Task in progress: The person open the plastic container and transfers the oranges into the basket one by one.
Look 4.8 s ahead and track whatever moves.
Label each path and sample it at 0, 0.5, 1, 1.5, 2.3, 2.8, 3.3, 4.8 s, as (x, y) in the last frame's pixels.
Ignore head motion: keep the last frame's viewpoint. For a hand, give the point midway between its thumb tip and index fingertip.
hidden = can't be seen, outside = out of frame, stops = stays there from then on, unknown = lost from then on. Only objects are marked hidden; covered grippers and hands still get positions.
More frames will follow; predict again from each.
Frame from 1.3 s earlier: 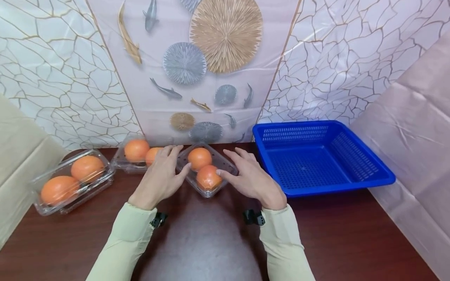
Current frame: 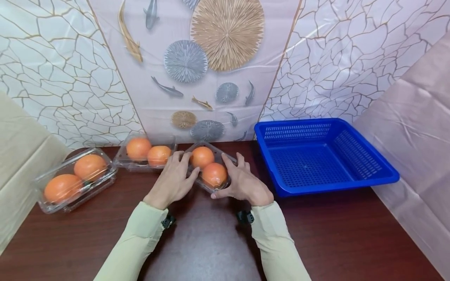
reddish orange fruit: (214, 175) (218, 174) (221, 170) (221, 168) (221, 169) (221, 169) (218, 167) (221, 165)
left hand: (200, 161) (199, 165) (197, 167) (194, 169) (193, 174) (192, 174) (192, 176) (193, 180)
right hand: (222, 173) (227, 173) (230, 170) (232, 167) (230, 166) (231, 165) (229, 162) (232, 165)

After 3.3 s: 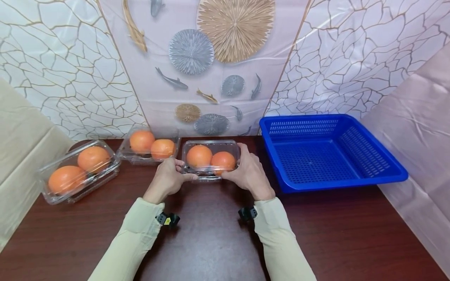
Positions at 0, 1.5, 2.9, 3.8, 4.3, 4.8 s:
right hand: (233, 158) (236, 160) (242, 142) (230, 146) (227, 153) (227, 157)

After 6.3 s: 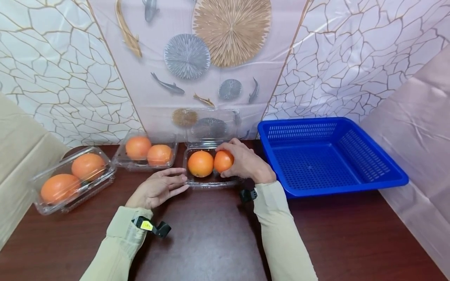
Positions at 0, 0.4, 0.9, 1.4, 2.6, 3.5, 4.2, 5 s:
reddish orange fruit: (225, 161) (227, 157) (229, 154) (235, 150) (264, 143) (282, 142) (285, 150) (283, 157)
right hand: (223, 162) (225, 159) (227, 156) (232, 153) (261, 142) (281, 138) (286, 144) (286, 151)

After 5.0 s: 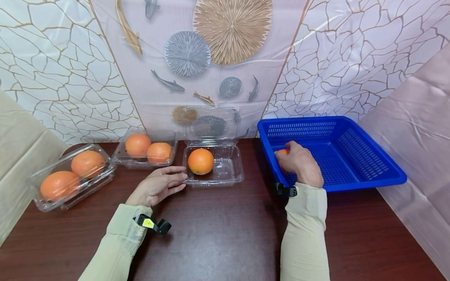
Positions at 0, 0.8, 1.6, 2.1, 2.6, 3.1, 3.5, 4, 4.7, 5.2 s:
reddish orange fruit: (283, 155) (290, 165) stops
right hand: (285, 149) (284, 142) (276, 137) (270, 136) (262, 136) (253, 136) (244, 138) (235, 139) (226, 143) (218, 148)

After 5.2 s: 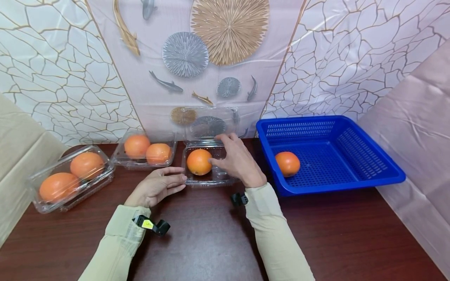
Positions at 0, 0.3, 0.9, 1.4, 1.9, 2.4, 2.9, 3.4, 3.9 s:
right hand: (217, 149) (215, 151) (208, 155) (202, 159) stops

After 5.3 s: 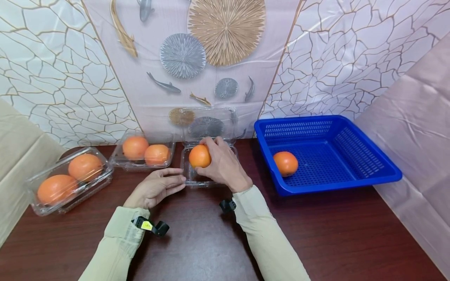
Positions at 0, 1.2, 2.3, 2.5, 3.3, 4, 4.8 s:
orange fruit: (201, 157) (207, 151) (219, 145) (222, 143) (235, 139) (248, 137) (266, 138)
right hand: (204, 156) (209, 150) (220, 144) (223, 142) (237, 138) (249, 136) (268, 136)

